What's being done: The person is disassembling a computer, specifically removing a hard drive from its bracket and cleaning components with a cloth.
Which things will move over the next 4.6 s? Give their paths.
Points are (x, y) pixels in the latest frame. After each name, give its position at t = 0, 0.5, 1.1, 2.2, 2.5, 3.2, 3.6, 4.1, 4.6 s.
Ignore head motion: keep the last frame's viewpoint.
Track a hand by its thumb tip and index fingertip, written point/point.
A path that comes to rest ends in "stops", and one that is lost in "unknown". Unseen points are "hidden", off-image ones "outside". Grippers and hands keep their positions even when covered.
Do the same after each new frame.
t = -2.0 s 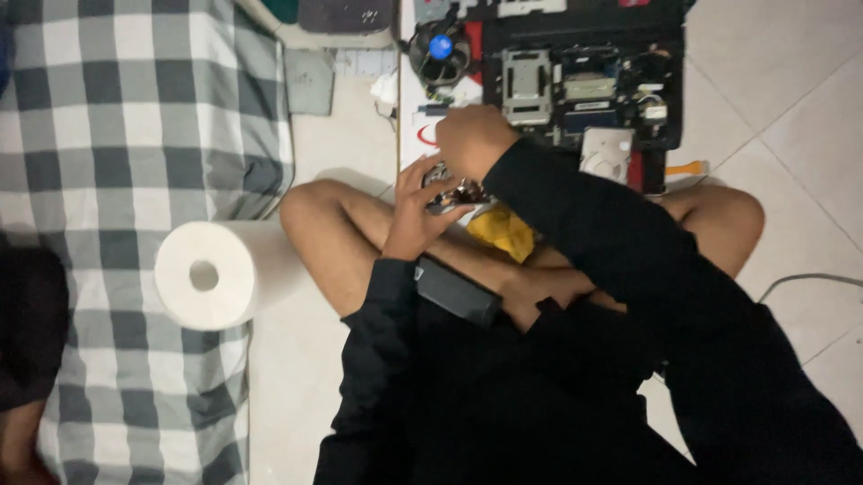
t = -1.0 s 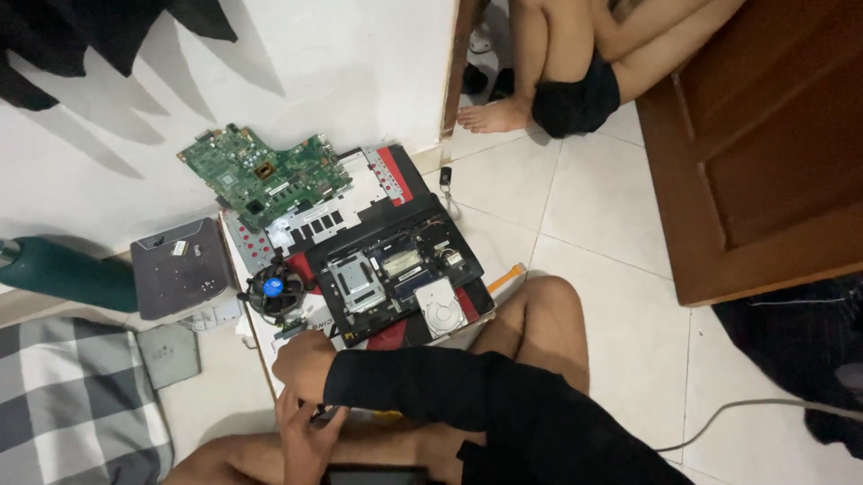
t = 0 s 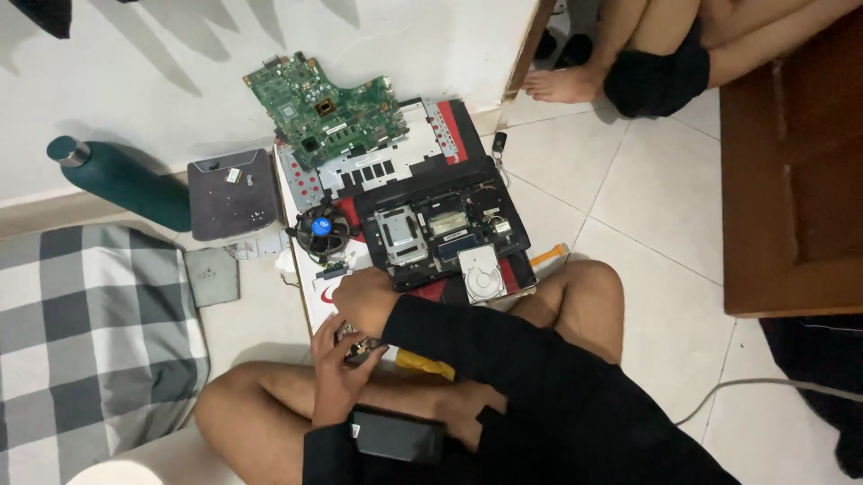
left hand: (383, 351)/(365, 338) (370, 338)/(356, 320) (374, 335)/(354, 312) (376, 340)/(359, 310) (375, 339)/(360, 311) (375, 338)/(364, 313) (369, 337)/(347, 312) (359, 332)/(346, 326) (351, 337)/(346, 335)
right hand: (352, 308)/(360, 306) (352, 317)/(360, 314) (340, 308)/(345, 314) (340, 317)/(349, 318) (345, 320)/(353, 320) (339, 317)/(349, 317) (356, 321)/(373, 313) (392, 311)/(393, 307) (409, 294)/(408, 290)

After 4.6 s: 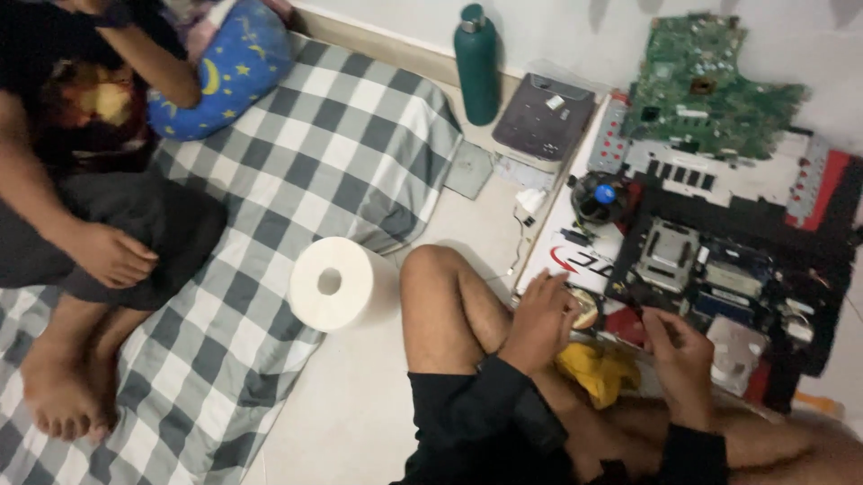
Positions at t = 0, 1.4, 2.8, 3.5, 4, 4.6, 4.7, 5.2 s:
thin black hand tool: (634, 309) (641, 320) (639, 318) (644, 324) (632, 322) (616, 308) (610, 307) (609, 298)
left hand: (574, 311)/(571, 306) (541, 135)/(546, 135) (541, 155)/(543, 148) (579, 282)/(581, 264) (576, 337)/(573, 293) (581, 335)/(571, 294) (582, 332)/(572, 294) (581, 328)/(576, 290)
right hand: (649, 319)/(645, 313) (657, 336)/(653, 325) (652, 334)/(646, 325) (655, 335)/(648, 327) (641, 335)/(632, 332) (608, 322)/(599, 325) (609, 319)/(598, 324) (601, 313)/(596, 317)

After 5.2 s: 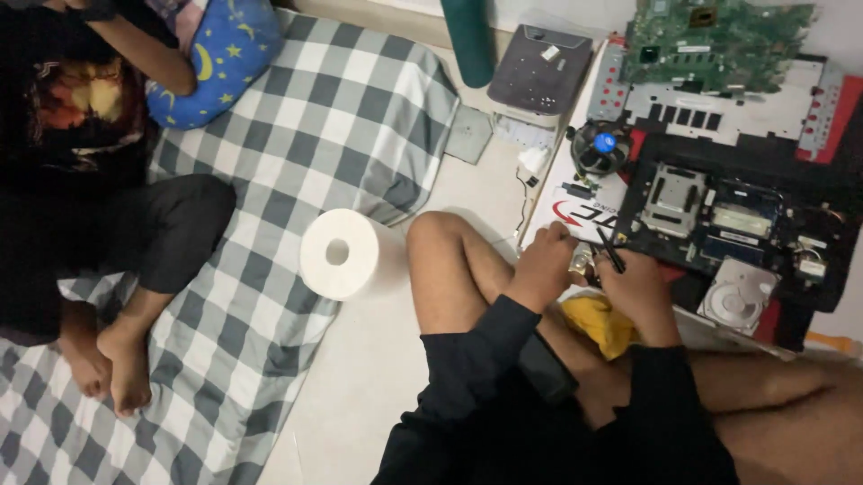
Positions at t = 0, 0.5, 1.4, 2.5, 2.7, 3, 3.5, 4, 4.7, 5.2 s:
thin black hand tool: (610, 251) (612, 243) hidden (648, 273) (652, 263) (651, 249) (645, 244) stops
right hand: (602, 267)/(598, 271) (597, 260)/(601, 264) (574, 268)/(586, 273) (645, 284)/(647, 273) (655, 268)/(652, 259) (671, 248)/(651, 248) (656, 241)/(641, 243) (659, 235)/(642, 236) (655, 237)/(638, 240) (651, 238)/(634, 241)

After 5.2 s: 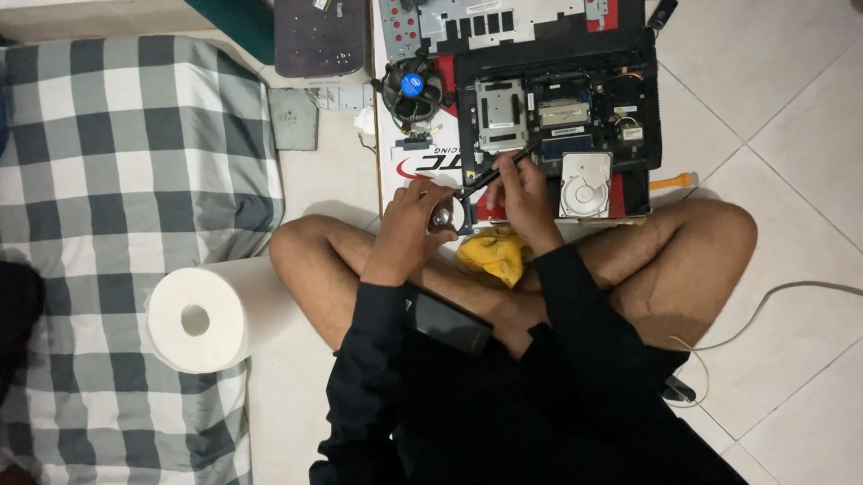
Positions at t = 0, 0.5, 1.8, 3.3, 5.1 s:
round shiny hard drive platter: (445, 216) (450, 214) (512, 199) (402, 306) hidden
thin black hand tool: (499, 170) (499, 172) (556, 196) hidden (530, 194)
left hand: (454, 242)/(453, 194) (459, 244)/(458, 190) (444, 209)/(453, 197) (370, 300)/(379, 292) unknown
right hand: (507, 161)/(494, 169) (507, 161)/(496, 170) (535, 199)/(537, 200) (521, 265)/(512, 260) unknown

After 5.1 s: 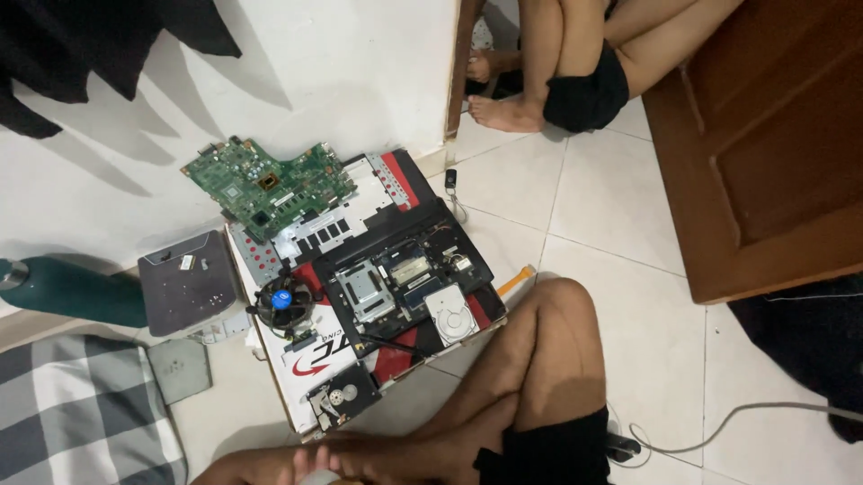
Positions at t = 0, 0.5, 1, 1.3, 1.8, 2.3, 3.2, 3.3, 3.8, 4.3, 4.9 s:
round shiny hard drive platter: hidden hidden hidden (407, 399) (427, 341) (426, 338) (435, 368) (431, 375) (434, 386) (453, 419) (438, 388)
yellow cleaning cloth: hidden hidden (380, 476) (440, 426) (451, 388) (419, 403) (435, 399) (420, 380) (428, 400) (447, 451) (433, 426)

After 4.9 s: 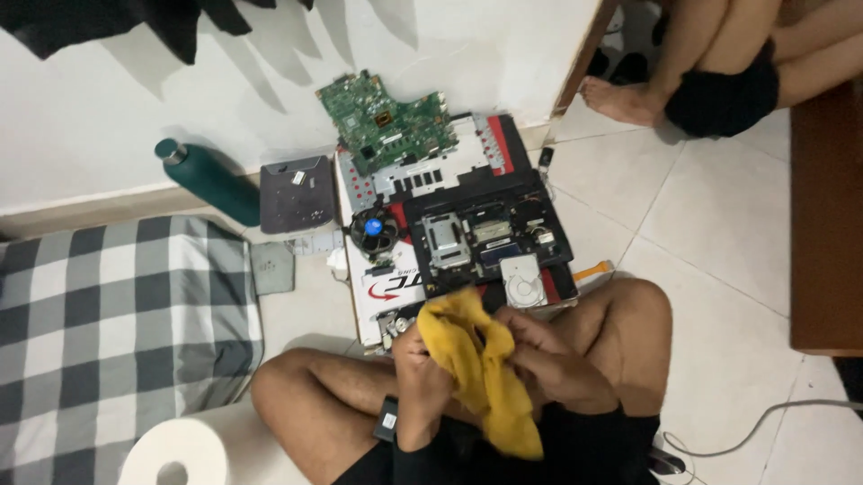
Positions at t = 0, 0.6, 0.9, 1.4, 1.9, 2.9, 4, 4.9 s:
round shiny hard drive platter: (495, 329) (487, 308) (487, 326) (479, 323) (491, 322) (478, 316) (479, 310) hidden
yellow cleaning cloth: (479, 364) (481, 321) (472, 328) (472, 335) (486, 337) (469, 332) (468, 332) (485, 332)
left hand: (461, 339)/(464, 327) (472, 333)/(480, 321) (473, 339)/(475, 319) (461, 339)/(468, 335) (485, 335)/(482, 319) (467, 327)/(465, 301) (449, 321)/(466, 301) (482, 334)/(486, 320)
right hand: (506, 346)/(490, 339) (521, 325)/(516, 321) (499, 339)/(500, 324) (499, 356)/(494, 318) (522, 343)/(509, 310) (493, 345)/(492, 323) (505, 335)/(503, 313) (522, 322)/(515, 313)

